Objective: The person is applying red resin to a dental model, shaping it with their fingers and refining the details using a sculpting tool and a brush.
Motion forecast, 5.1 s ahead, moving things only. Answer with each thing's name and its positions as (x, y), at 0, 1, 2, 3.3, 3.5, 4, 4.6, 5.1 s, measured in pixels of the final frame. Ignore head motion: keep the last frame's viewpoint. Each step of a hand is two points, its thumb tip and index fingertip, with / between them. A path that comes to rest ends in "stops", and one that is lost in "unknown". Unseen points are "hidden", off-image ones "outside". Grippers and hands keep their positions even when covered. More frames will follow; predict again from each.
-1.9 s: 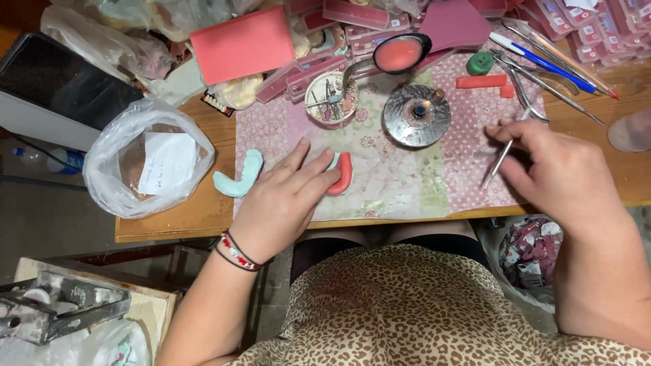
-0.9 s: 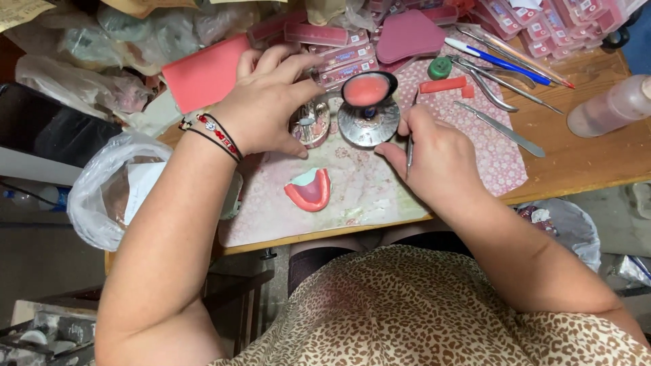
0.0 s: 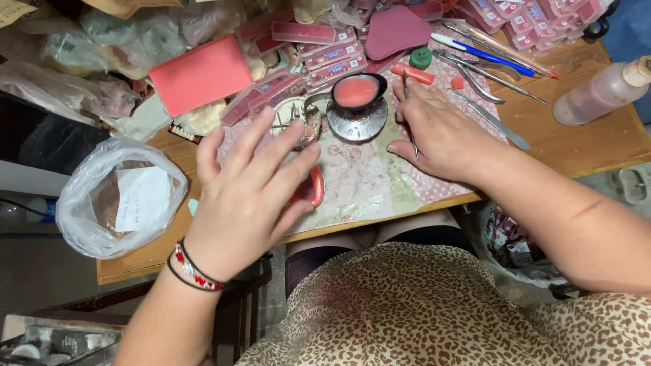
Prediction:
dental model with red wax rim: (310, 188) (310, 188) (317, 192) (334, 172) (346, 173) (354, 180) (347, 174) (335, 163)
metal sculpting tool: (409, 117) hidden (425, 107) stops
left hand: (308, 198)/(315, 149) (324, 228)/(300, 185) (335, 213)/(325, 178) (340, 202)/(327, 156) (352, 193)/(340, 161) (349, 193)/(340, 170) (351, 198)/(334, 159) (334, 192)/(316, 148)
right hand: (390, 150)/(399, 107) outside (426, 98)/(417, 103) (421, 101)/(419, 99) (421, 102)/(419, 99) (416, 99)/(415, 100) (425, 95)/(421, 98) (421, 96)/(418, 102)

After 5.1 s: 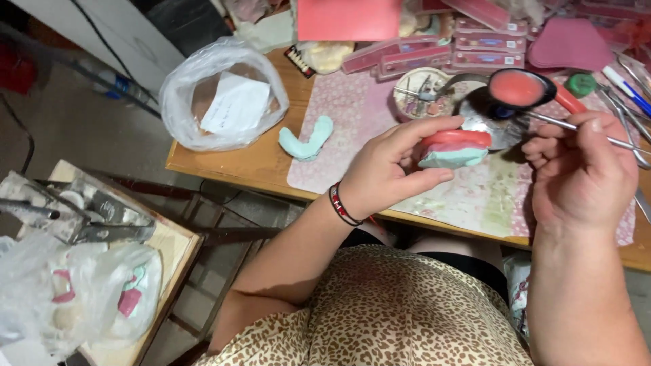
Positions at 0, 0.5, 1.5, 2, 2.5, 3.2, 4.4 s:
left hand: (449, 176)/(459, 123) (446, 177)/(462, 137) (441, 165)/(457, 132) (439, 163)/(459, 131) (433, 162)/(462, 136) stops

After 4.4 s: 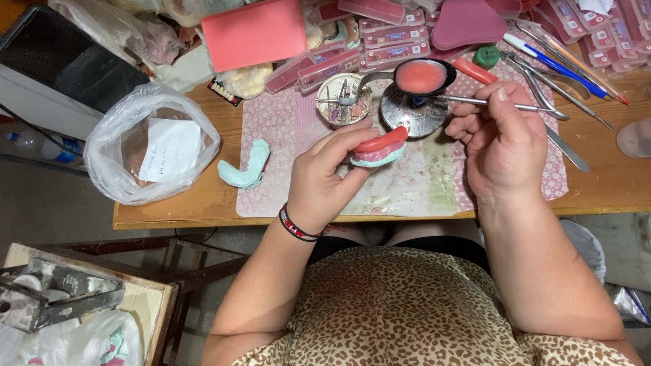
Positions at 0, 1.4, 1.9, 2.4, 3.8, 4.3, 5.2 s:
metal sculpting tool: (492, 104) (494, 99) (494, 98) (493, 100) (466, 142) (484, 126) (488, 105)
right hand: (496, 91)/(482, 95) (498, 86)/(485, 91) (501, 88)/(490, 90) (498, 88)/(483, 92) (460, 139)/(454, 141) (486, 119)/(473, 121) (490, 95)/(470, 94)

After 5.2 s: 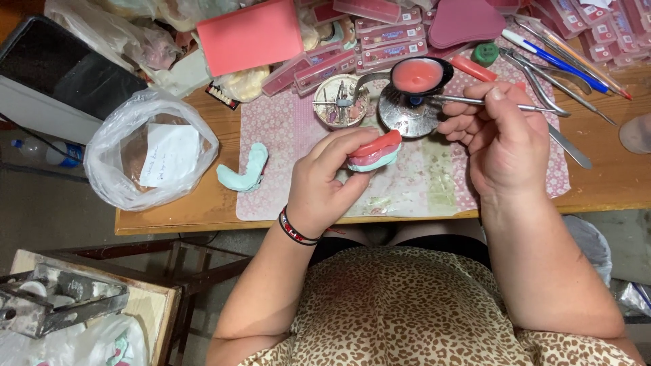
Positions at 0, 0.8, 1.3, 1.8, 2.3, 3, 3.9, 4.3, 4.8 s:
metal sculpting tool: (488, 103) (490, 104) (491, 98) (489, 100) (464, 140) (471, 147) (437, 158) (467, 145) (491, 94)
left hand: (358, 171)/(374, 135) (366, 169)/(372, 134) (367, 170)/(371, 134) (367, 171)/(371, 137) (367, 175)/(374, 138) (372, 179)/(369, 142) (369, 180)/(371, 146) (369, 177)/(369, 145) (365, 174)/(361, 140)
right hand: (490, 93)/(470, 91) (489, 94)/(472, 94) (496, 86)/(480, 89) (491, 88)/(477, 91) (468, 130)/(451, 133) (472, 145)/(460, 143) (439, 162)/(425, 153) (473, 139)/(459, 140) (503, 82)/(488, 86)

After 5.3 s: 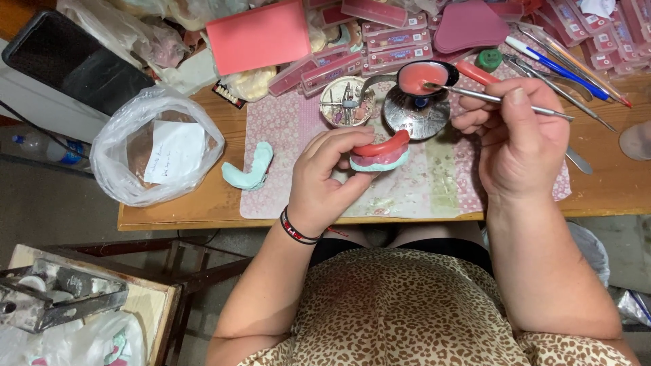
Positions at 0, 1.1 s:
right hand: (508, 90)/(493, 93) (493, 94)/(482, 98)

